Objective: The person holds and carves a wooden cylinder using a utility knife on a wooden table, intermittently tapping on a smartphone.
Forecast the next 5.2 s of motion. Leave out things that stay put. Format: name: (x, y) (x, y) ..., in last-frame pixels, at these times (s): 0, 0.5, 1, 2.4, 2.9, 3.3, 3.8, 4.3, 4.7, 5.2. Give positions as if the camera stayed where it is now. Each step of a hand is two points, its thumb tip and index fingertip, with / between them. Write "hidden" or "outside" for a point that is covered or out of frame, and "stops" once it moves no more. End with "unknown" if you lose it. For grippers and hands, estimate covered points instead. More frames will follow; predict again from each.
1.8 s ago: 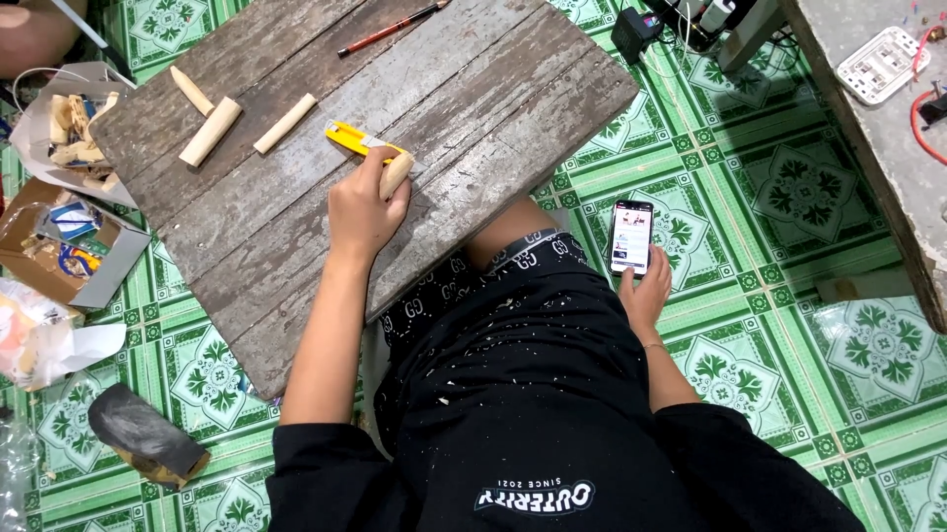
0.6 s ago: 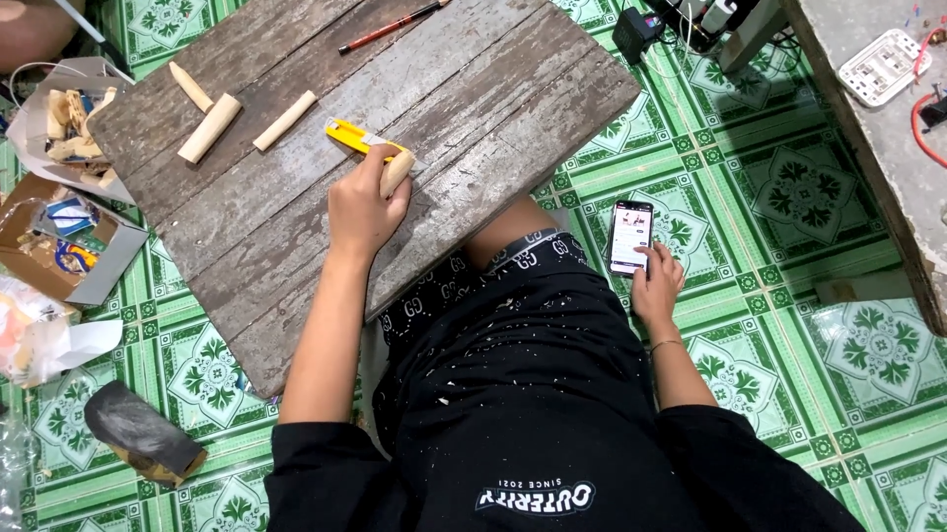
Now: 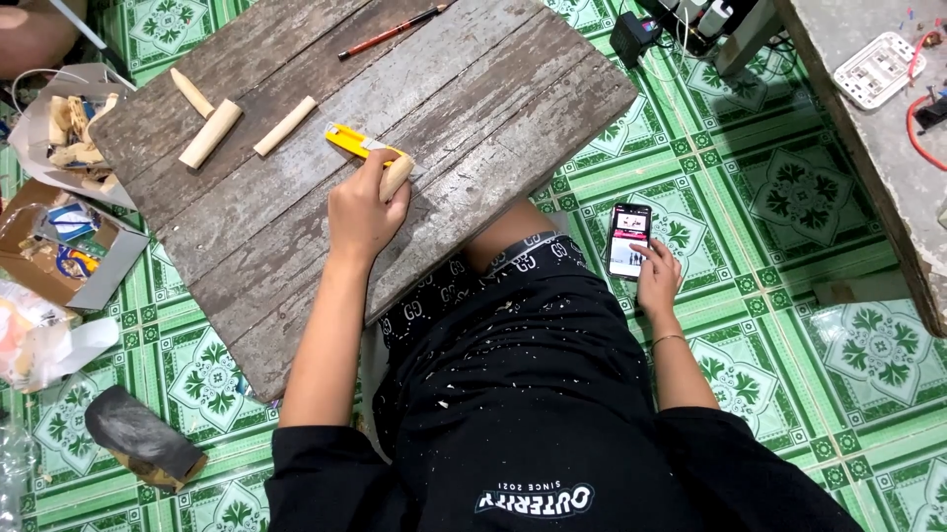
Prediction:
right hand: (647, 264)/(629, 246) (644, 263)/(627, 249) (645, 263)/(627, 251) (650, 261)/(634, 245) (649, 259)/(641, 238) (646, 261)/(634, 242) (642, 261)/(628, 242) (649, 264)/(631, 242) (652, 261)/(639, 239) (661, 249)/(643, 223)

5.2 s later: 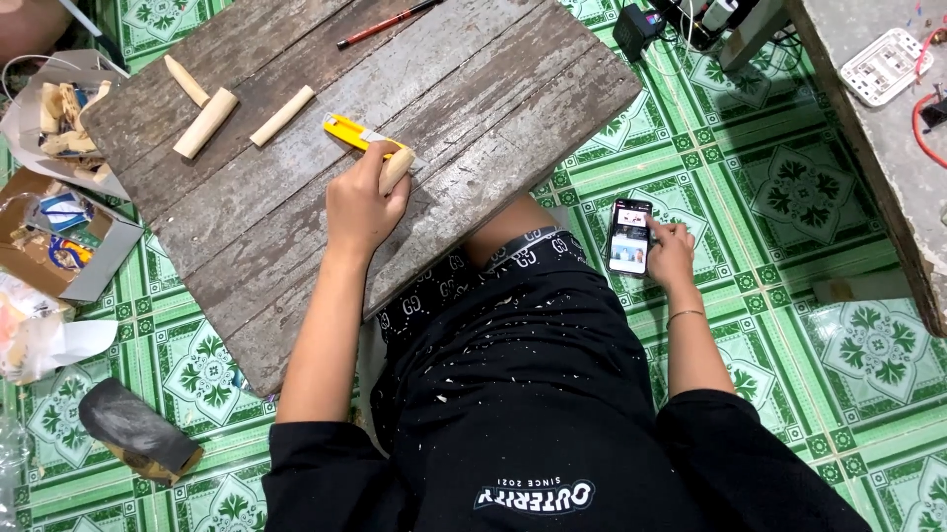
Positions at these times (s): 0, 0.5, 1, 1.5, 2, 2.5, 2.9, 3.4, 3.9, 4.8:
right hand: (662, 245)/(644, 219) (652, 253)/(629, 243) (656, 249)/(639, 237) (655, 252)/(634, 248) (651, 256)/(631, 255) (649, 258)/(640, 234) (650, 259)/(640, 235) (648, 257)/(638, 238) (628, 236)/(636, 217) (644, 253)/(654, 222)

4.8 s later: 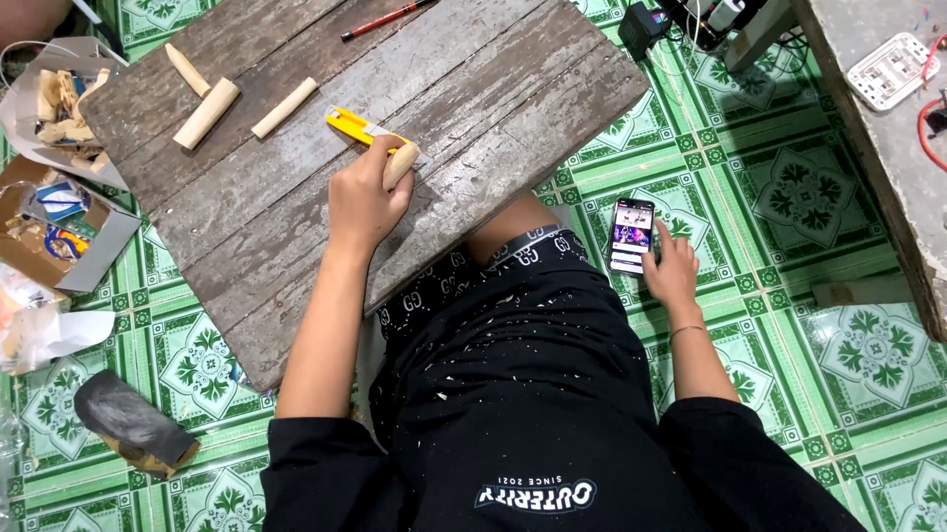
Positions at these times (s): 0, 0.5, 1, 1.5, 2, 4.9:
right hand: (645, 253)/(656, 222) (642, 260)/(640, 237) stops

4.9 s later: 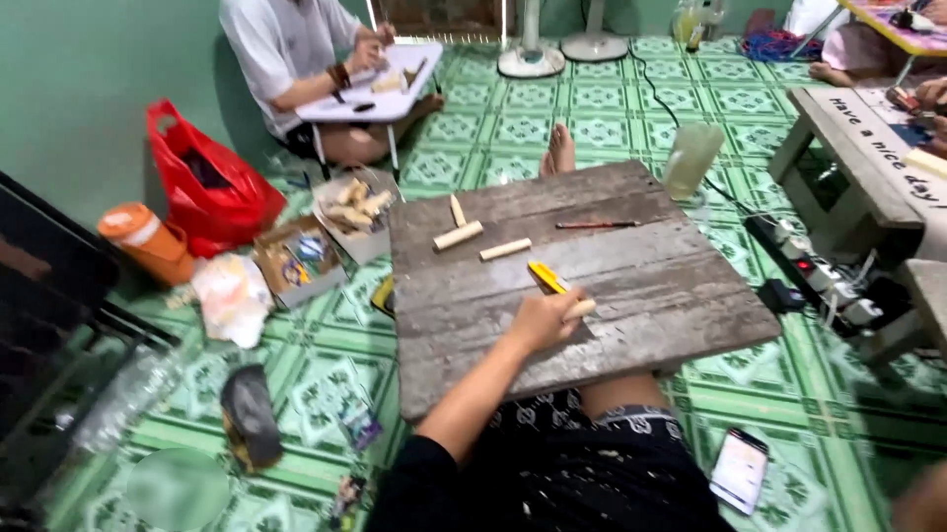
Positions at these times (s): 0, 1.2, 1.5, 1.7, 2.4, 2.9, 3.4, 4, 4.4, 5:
yellow utility knife: (553, 284) (584, 291) stops
short carved wooden cylinder: (577, 310) (539, 280) stops
left hand: (577, 320)/(582, 302) (568, 292)/(561, 257) (574, 295)/(567, 255) (575, 296)/(568, 254) (572, 290)/(563, 250) (573, 295)/(567, 257) (575, 298)/(570, 258) (575, 290)/(568, 261) (576, 297)/(569, 258) (572, 290)/(562, 252)
right hand: (788, 118)/(754, 98) (579, 299)/(581, 280) (576, 302)/(580, 289) (575, 305)/(578, 289) (579, 298)/(582, 282) (575, 306)/(578, 291) (575, 309)/(578, 293) (576, 306)/(581, 288) (574, 310)/(580, 292) (579, 302)/(587, 287)

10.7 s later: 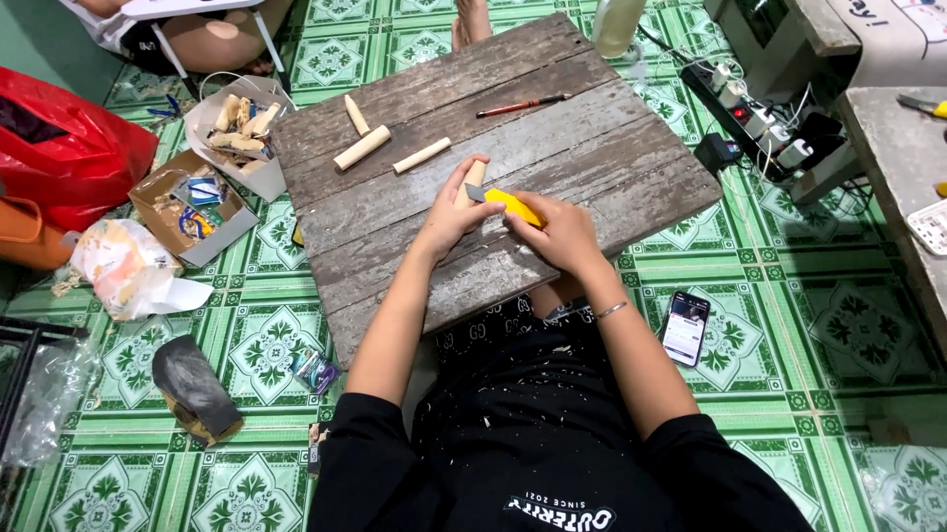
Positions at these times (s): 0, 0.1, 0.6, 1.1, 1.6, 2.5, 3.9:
right hand: (511, 219)/(511, 198) (511, 218)/(511, 198) (511, 218)/(515, 187) (652, 333)/(718, 309) (653, 338)/(700, 316) (679, 326)/(731, 319) (678, 332)/(705, 319)

